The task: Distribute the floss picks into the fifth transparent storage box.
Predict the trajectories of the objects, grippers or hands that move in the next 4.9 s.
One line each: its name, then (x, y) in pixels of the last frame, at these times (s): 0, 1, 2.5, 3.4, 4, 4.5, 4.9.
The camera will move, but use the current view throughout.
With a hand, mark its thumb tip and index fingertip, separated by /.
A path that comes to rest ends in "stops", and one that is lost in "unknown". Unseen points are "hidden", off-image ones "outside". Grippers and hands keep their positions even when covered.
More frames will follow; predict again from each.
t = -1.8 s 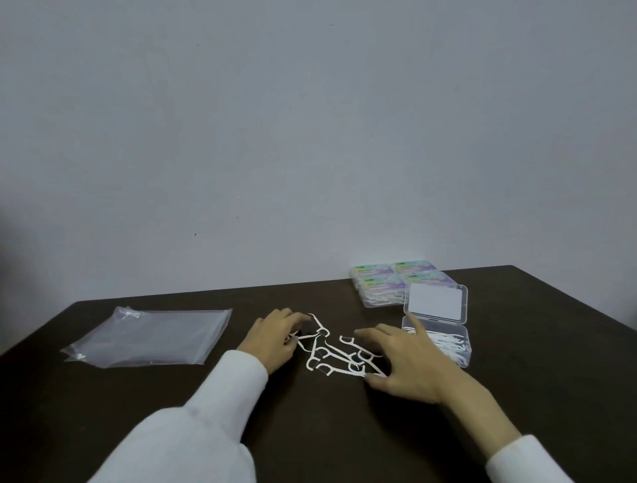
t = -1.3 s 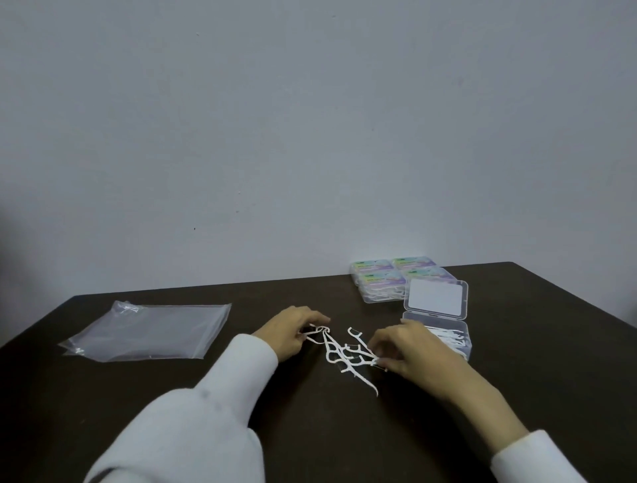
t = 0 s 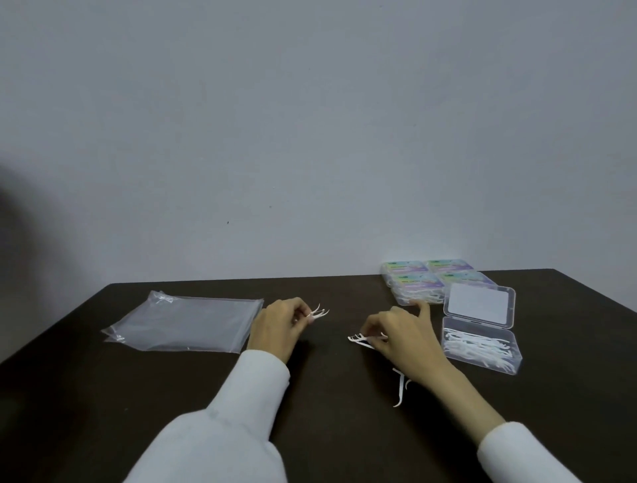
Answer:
bunch of white floss picks: (316, 314) (322, 319) (486, 332) hidden hidden hidden hidden
bunch of white floss picks: (364, 341) (364, 348) (394, 337) (408, 342) (397, 367) (388, 358) (445, 330)
single white floss pick: hidden (331, 423) (331, 423) (331, 423) (338, 442) (368, 382) (382, 373)
single white floss pick: (401, 387) (401, 387) (401, 387) (401, 387) (401, 387) (401, 387) (377, 403)
left hand: (312, 311)/(310, 311) (319, 319)/(316, 317) (484, 324)/(481, 320) (357, 341)/(371, 336) (324, 418)/(324, 412) (363, 373)/(359, 372) (372, 368)/(355, 359)
right hand: (362, 324)/(359, 322) (379, 335)/(380, 330) (498, 327)/(496, 328) (417, 358)/(406, 327) (406, 360)/(407, 357) (408, 349)/(414, 346) (457, 320)/(463, 323)

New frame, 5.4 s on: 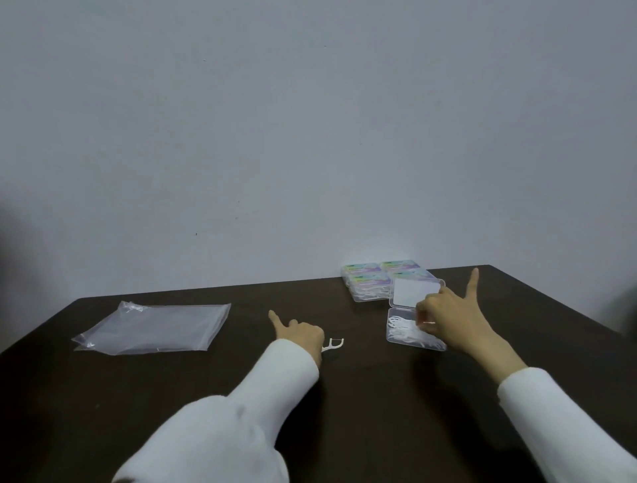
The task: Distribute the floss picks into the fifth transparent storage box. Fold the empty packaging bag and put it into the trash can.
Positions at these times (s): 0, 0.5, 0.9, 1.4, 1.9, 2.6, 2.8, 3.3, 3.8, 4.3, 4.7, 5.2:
transparent hinged floss storage box: (414, 320) (414, 320) (414, 320) (418, 321) (417, 320) (414, 307) (413, 307) (412, 298) (418, 299) (407, 305) (358, 310) (348, 307)
single white floss pick: (331, 346) (389, 324) (430, 308) hidden hidden hidden hidden hidden hidden hidden hidden hidden
left hand: (311, 344)/(309, 338) (381, 299)/(382, 281) (408, 304)/(408, 293) (387, 283)/(388, 278) (399, 288)/(412, 295) (408, 304)/(374, 287) (409, 305)/(374, 287) (406, 289)/(395, 265) (421, 290)/(415, 271) (404, 295)/(400, 276) (357, 298)/(358, 279) (276, 292)/(286, 288)
right hand: (420, 311)/(420, 316) (446, 302)/(445, 300) (448, 303)/(445, 290) (441, 292)/(433, 287) (426, 292)/(417, 291) (430, 297)/(424, 282) (428, 296)/(423, 282) (423, 289)/(434, 272) (413, 268)/(416, 260) (393, 274)/(402, 262) (352, 275)/(357, 263) (283, 279)/(278, 272)

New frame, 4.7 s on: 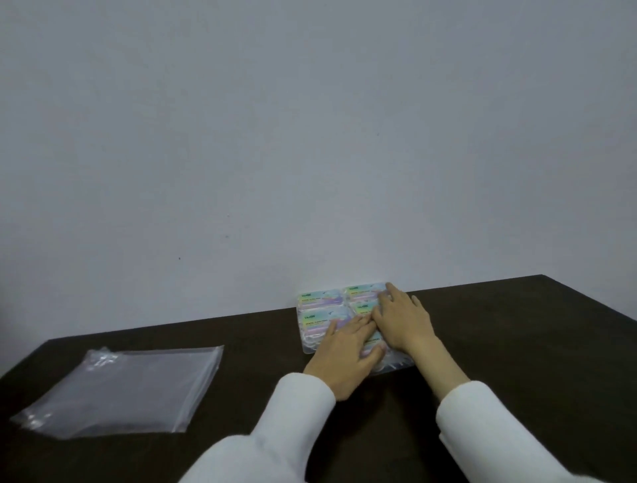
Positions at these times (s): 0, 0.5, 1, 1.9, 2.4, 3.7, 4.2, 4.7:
transparent hinged floss storage box: (385, 353) (373, 349) stops
clear plastic packaging bag: (127, 390) (127, 390) (132, 392) (203, 406) (280, 432) (274, 469) (270, 433) (272, 439)
left hand: (385, 339)/(383, 310) (277, 337)/(290, 330) (72, 395)/(53, 372) (165, 405)/(163, 383) (234, 431)/(246, 414) (212, 429)/(227, 430) (237, 437)/(243, 395) (222, 445)/(245, 412)
right hand: (374, 302)/(379, 284) (286, 316)/(280, 305) (164, 377)/(172, 345) (234, 396)/(247, 364) (308, 414)/(302, 395) (297, 443)/(286, 399) (294, 454)/(282, 404) (311, 444)/(288, 418)

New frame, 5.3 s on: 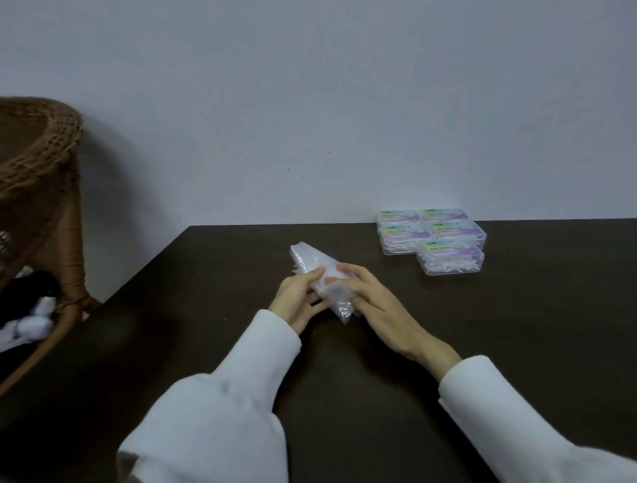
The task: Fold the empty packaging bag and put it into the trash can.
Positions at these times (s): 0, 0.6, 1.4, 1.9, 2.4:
clear plastic packaging bag: (323, 279) (91, 310) outside outside outside
left hand: (328, 269)/(327, 272) (93, 308)/(70, 282) outside outside outside
right hand: (344, 291)/(323, 284) (140, 336)/(148, 284) (11, 442)/(26, 399) (9, 449)/(27, 400) outside/(21, 400)

